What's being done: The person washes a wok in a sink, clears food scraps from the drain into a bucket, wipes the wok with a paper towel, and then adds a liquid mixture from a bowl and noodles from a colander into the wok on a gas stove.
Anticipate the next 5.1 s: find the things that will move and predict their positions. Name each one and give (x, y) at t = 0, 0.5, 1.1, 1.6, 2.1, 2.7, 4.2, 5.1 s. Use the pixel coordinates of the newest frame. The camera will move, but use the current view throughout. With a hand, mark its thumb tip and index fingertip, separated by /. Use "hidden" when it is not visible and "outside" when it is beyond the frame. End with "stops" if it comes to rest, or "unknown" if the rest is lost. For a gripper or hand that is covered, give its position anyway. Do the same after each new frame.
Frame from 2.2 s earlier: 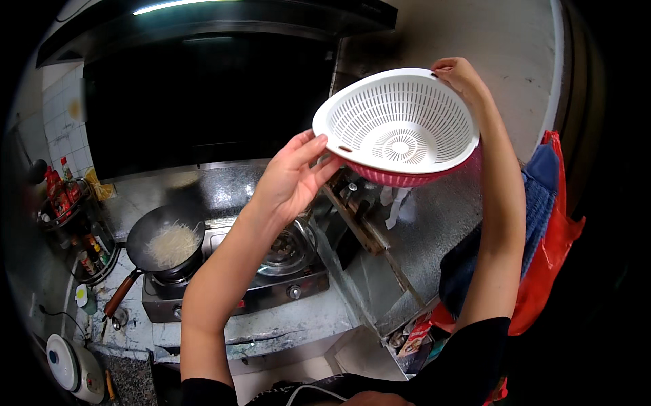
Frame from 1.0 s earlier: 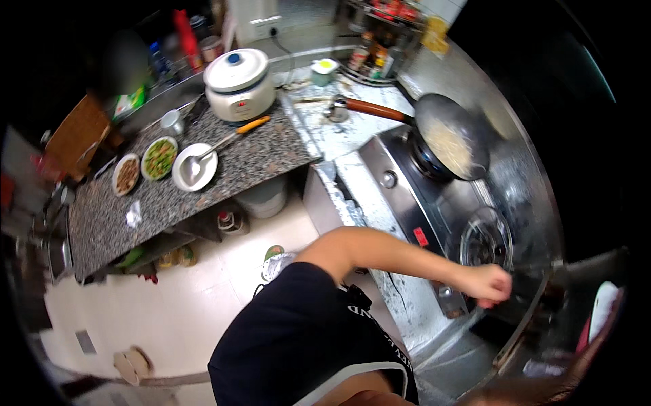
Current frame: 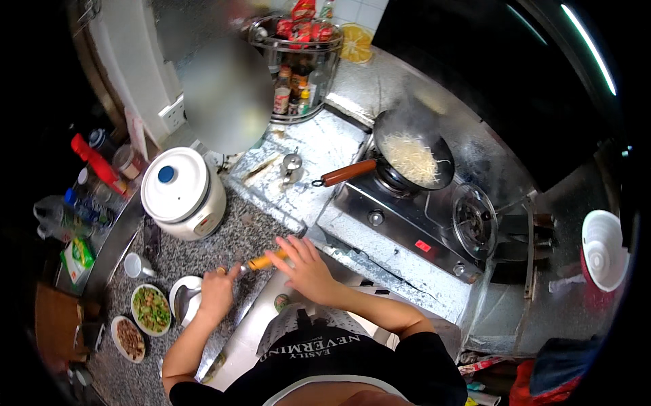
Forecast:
metal spatula with orange handle: (226, 276) (451, 170) (482, 143) (465, 146) (442, 148) (443, 151) (445, 139) (471, 133)
left hand: (227, 281)/(237, 265) (340, 251)/(354, 226) (340, 184)/(335, 172) (348, 186)/(344, 174) stops
right hand: (292, 278)/(274, 253) (452, 234)/(459, 226) (477, 199)/(469, 182) (468, 210)/(464, 194) (460, 216)/(455, 200) (461, 220)/(454, 205) (460, 206)/(457, 191) (486, 162)/(486, 164)

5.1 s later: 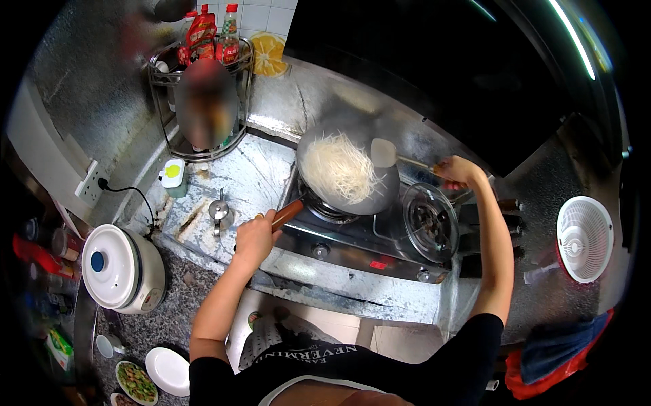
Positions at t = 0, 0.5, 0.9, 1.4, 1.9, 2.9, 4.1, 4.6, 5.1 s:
metal spatula with orange handle: (413, 162) (390, 150) (387, 205) (416, 169) (400, 152) (414, 175) (386, 198) (388, 164) (356, 154)
pale noodles: (339, 168) (339, 177) (338, 184) (341, 179) (335, 181) (337, 172) (343, 178) (340, 174) (331, 180)
right hand: (434, 170)/(434, 171) (411, 158)/(411, 153) (436, 233)/(420, 212) (443, 171)/(447, 175) (420, 152)/(427, 156) (439, 178)/(442, 181) (429, 227)/(420, 208) (417, 166)/(419, 166) (403, 170)/(395, 157)

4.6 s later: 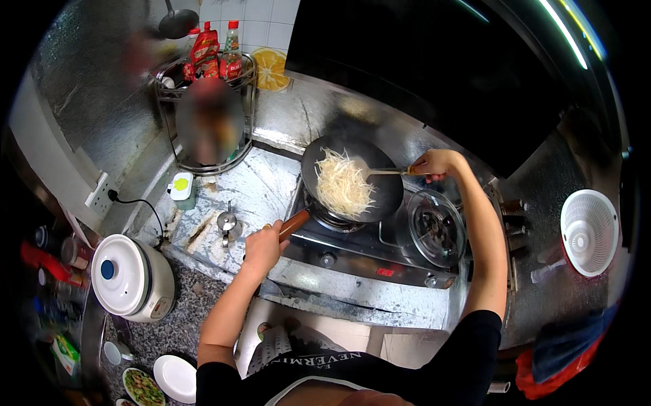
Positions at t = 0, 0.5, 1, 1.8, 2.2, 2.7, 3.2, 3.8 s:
metal spatula with orange handle: (390, 172) (358, 163) (393, 207) (369, 208) (373, 194) (395, 188) (364, 178) (382, 187)
left hand: (285, 243)/(277, 229) (286, 243)/(278, 229) (284, 244)/(276, 230) (311, 261)/(309, 259) stops
right hand: (418, 172)/(420, 172) (403, 176)/(395, 163) (441, 234)/(428, 217) (403, 245)/(392, 228) (400, 237)/(397, 220) (431, 209)/(430, 199) (407, 193)/(403, 185) (411, 209)/(409, 201)

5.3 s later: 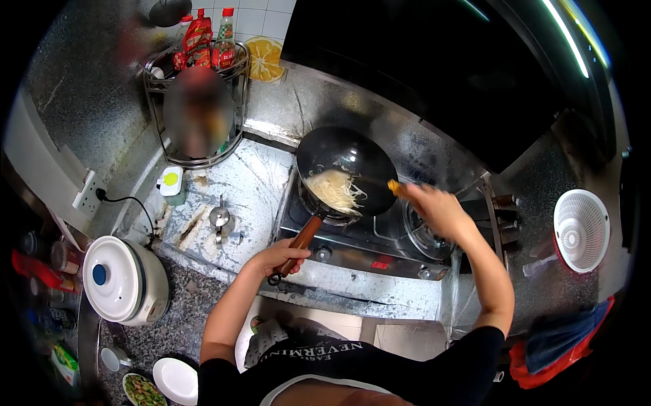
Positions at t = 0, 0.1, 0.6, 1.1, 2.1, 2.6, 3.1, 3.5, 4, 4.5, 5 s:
metal spatula with orange handle: (366, 181) (380, 203) (391, 210) (376, 187) (396, 200) (395, 198) (386, 211) stops
pale noodles: (334, 191) (339, 192) (346, 186) (339, 177) (340, 181) (346, 181) stops
green seasoning box with white lid: (172, 185) (172, 185) (172, 185) (172, 185) (172, 185) (172, 185) (172, 185) (172, 185) (178, 180) (187, 186) (216, 159)
left hand: (311, 253)/(305, 253) (310, 253)/(305, 253) (311, 254)/(306, 253) (309, 253)/(304, 252) (307, 249)/(303, 251) (280, 239)/(292, 247) (237, 284)/(241, 284) (170, 213)/(168, 207) (154, 201)/(154, 188) (173, 209)/(172, 213) (184, 186)/(190, 190)
right hand: (419, 202)/(409, 186) (435, 240)/(421, 219) (428, 235)/(425, 222) (420, 219)/(412, 202) (438, 225)/(430, 211) (426, 230)/(423, 216) (419, 246)/(420, 226) (411, 265)/(408, 260) (327, 294)/(324, 287) (322, 291)/(319, 284) (319, 244)/(311, 235)

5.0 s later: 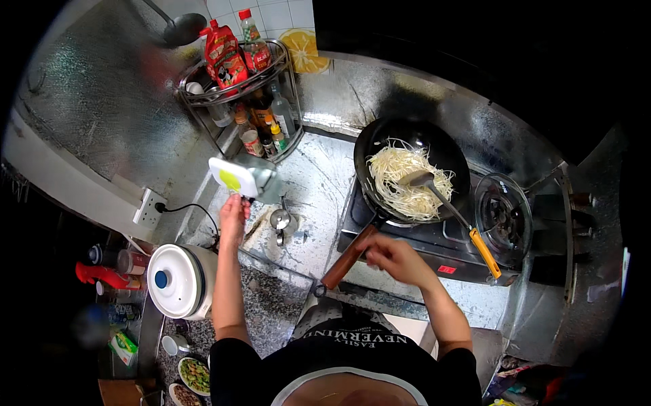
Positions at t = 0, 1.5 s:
green seasoning box with white lid: (247, 182) (335, 204)
left hand: (237, 195)/(244, 198) (308, 227)/(307, 218)
right hand: (370, 256)/(362, 246) (382, 222)/(378, 215)

